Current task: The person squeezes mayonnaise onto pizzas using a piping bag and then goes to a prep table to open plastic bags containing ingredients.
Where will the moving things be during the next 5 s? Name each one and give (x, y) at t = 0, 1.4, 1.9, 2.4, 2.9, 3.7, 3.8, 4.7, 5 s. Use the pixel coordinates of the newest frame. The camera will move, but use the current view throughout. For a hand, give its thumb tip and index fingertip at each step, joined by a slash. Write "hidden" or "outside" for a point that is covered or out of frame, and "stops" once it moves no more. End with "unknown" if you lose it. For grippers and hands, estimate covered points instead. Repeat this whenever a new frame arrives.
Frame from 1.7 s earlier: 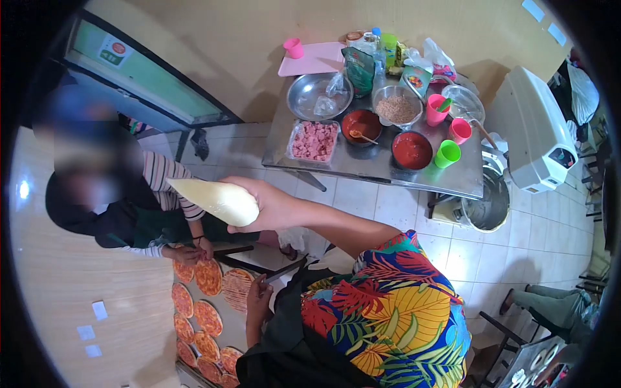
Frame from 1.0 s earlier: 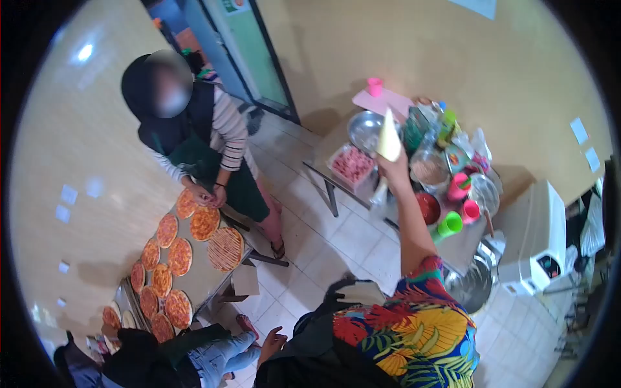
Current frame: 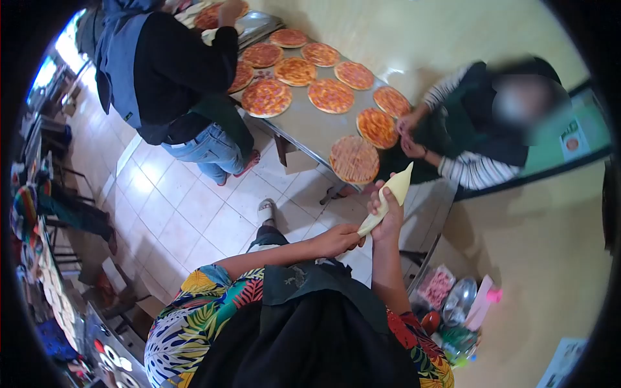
mayonnaise piping bag: (390, 194) (272, 80) (266, 97) (264, 99) (262, 89) (261, 84) (254, 85) (265, 90) (269, 92)
left hand: (360, 238)/(362, 246) (282, 100)/(285, 102) (270, 102)/(273, 104) (270, 103)/(273, 105) (273, 102)/(273, 102) (269, 97)/(271, 97) (269, 100)/(272, 101) (270, 106)/(274, 108) (276, 100)/(281, 101)
right hand: (387, 189)/(392, 178) (267, 80)/(269, 80) (254, 87)/(257, 83) (259, 89)/(260, 88) (257, 86)/(261, 84) (256, 83)/(258, 81) (253, 86)/(255, 84) (257, 90)/(256, 89) (264, 84)/(265, 82)

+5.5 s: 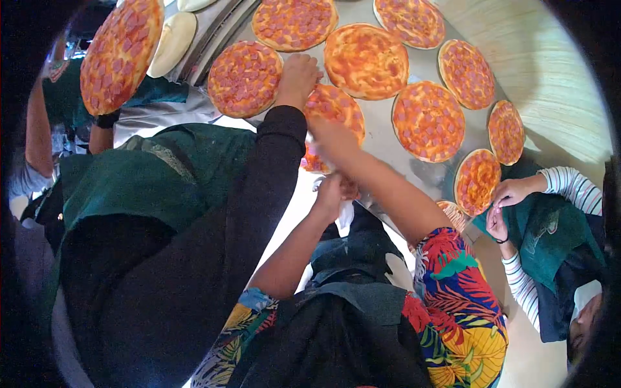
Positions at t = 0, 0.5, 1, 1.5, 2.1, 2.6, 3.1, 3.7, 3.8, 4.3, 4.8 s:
mayonnaise piping bag: (311, 153) (297, 163) (302, 162) (311, 163) (357, 150) (362, 141) (367, 142) (341, 155) (328, 173) (335, 175) (343, 173)
left hand: (346, 168)/(354, 177) (340, 172)/(353, 177) (354, 176)/(364, 185) (357, 181)/(366, 189) (366, 171)/(376, 180) (373, 172)/(378, 181) (377, 172)/(379, 179) (379, 185)/(382, 193) (377, 192)/(381, 201) (379, 195)/(379, 203) (384, 194)/(388, 200)
right hand: (313, 133)/(314, 125) (310, 154)/(307, 146) (315, 157)/(307, 143) (320, 159)/(315, 147) (342, 140)/(342, 127) (351, 133)/(348, 122) (358, 129)/(354, 111) (345, 153)/(347, 147) (335, 173)/(336, 166) (346, 168)/(343, 160) (353, 169)/(350, 164)

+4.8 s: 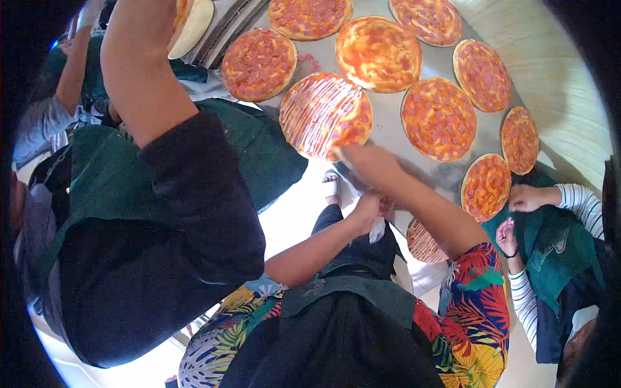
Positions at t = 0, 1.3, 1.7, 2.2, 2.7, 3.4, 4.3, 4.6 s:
mayonnaise piping bag: (345, 163) (358, 167) (361, 169) (380, 161) (381, 161) (392, 227) (461, 121) (447, 107)
left hand: (387, 188)/(391, 196) (395, 190)/(398, 199) (399, 193)/(401, 202) (400, 196)/(401, 207) (395, 199)/(397, 208) (388, 250)/(387, 260) (461, 178)/(461, 186) (457, 158)/(457, 167)
right hand: (356, 158)/(354, 154) (367, 159)/(364, 152) (368, 164)/(362, 151) (377, 163)/(374, 151) (381, 160)/(376, 147) (384, 229)/(371, 230) (450, 117)/(454, 108) (436, 104)/(440, 94)

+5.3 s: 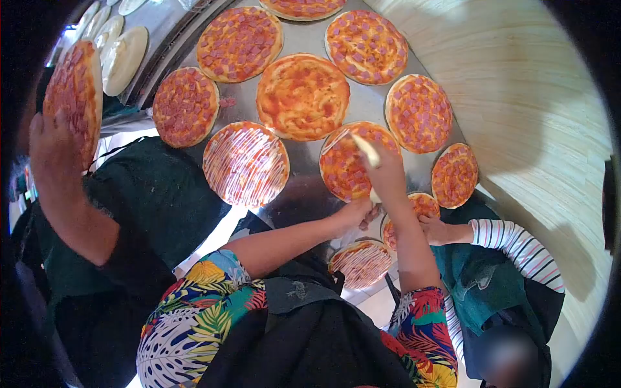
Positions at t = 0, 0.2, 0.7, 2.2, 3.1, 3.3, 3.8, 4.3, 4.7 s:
mayonnaise piping bag: (372, 160) (352, 177) (366, 174) (389, 174) (399, 180) (360, 211) (368, 211) (377, 208) (373, 219)
left hand: (374, 208)/(372, 217) (375, 209)/(371, 220) (377, 212)/(374, 221) (393, 211)/(390, 223) (397, 219)/(395, 227) (388, 234)/(383, 244) (386, 236)/(381, 247) (387, 238)/(384, 248) (390, 240)/(384, 251)
right hand: (360, 160)/(366, 145) (355, 173)/(356, 155) (363, 176)/(364, 158) (384, 177)/(386, 163) (393, 181)/(391, 164) (370, 209)/(366, 193) (372, 210)/(370, 196) (380, 211)/(377, 196) (379, 219)/(375, 205)

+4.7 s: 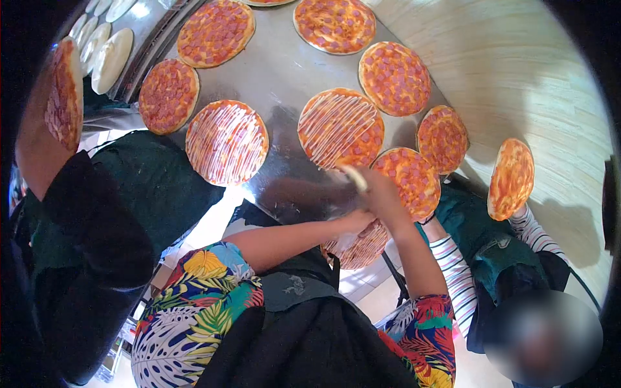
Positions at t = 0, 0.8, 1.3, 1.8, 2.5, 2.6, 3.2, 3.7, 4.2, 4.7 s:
mayonnaise piping bag: (360, 183) (366, 186) (377, 182) (398, 173) (384, 185) (398, 181) (384, 242) (249, 254) (265, 239) (287, 222)
left hand: (382, 206)/(377, 220) (386, 217)/(384, 227) (387, 216)/(384, 227) (394, 213)/(392, 222) (388, 223)/(385, 232) (390, 222)/(387, 231) (386, 261)/(383, 272) (252, 287)/(251, 295) (253, 288)/(253, 296) (284, 271)/(281, 279)
right hand: (366, 180)/(360, 165) (375, 182)/(370, 166) (378, 183)/(375, 171) (391, 174)/(391, 160) (383, 186)/(381, 175) (390, 178)/(392, 170) (396, 259)/(371, 257) (242, 267)/(234, 268) (257, 233)/(261, 218) (276, 222)/(287, 207)

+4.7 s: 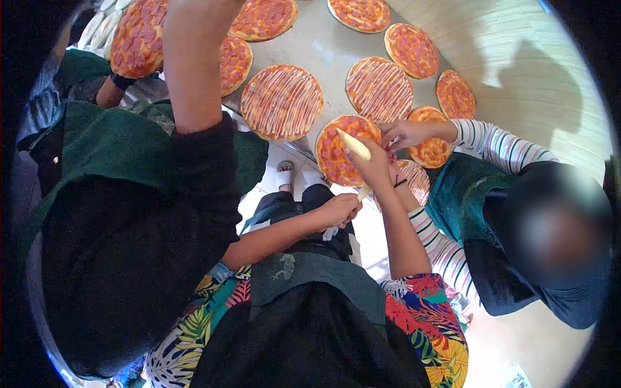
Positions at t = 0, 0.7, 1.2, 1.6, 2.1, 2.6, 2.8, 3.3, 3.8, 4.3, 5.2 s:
mayonnaise piping bag: (359, 152) (357, 204) (373, 217) (366, 216) (364, 215) (386, 184) (365, 169) (342, 163) (342, 171) (364, 153) (354, 178)
left hand: (358, 203)/(356, 212) (368, 255)/(364, 256) (382, 264)/(376, 262) (382, 262)/(376, 260) (380, 260)/(374, 257) (383, 235)/(381, 240) (374, 210)/(377, 219) (364, 201)/(367, 211) (372, 206)/(372, 215) (378, 199)/(378, 205) (384, 208)/(383, 215)
right hand: (348, 153)/(355, 141) (348, 212)/(347, 198) (366, 225)/(366, 210) (359, 226)/(360, 208) (357, 225)/(357, 207) (374, 186)/(378, 171) (359, 168)/(363, 153) (338, 169)/(339, 154) (343, 177)/(343, 162) (358, 160)/(360, 144) (355, 182)/(355, 164)

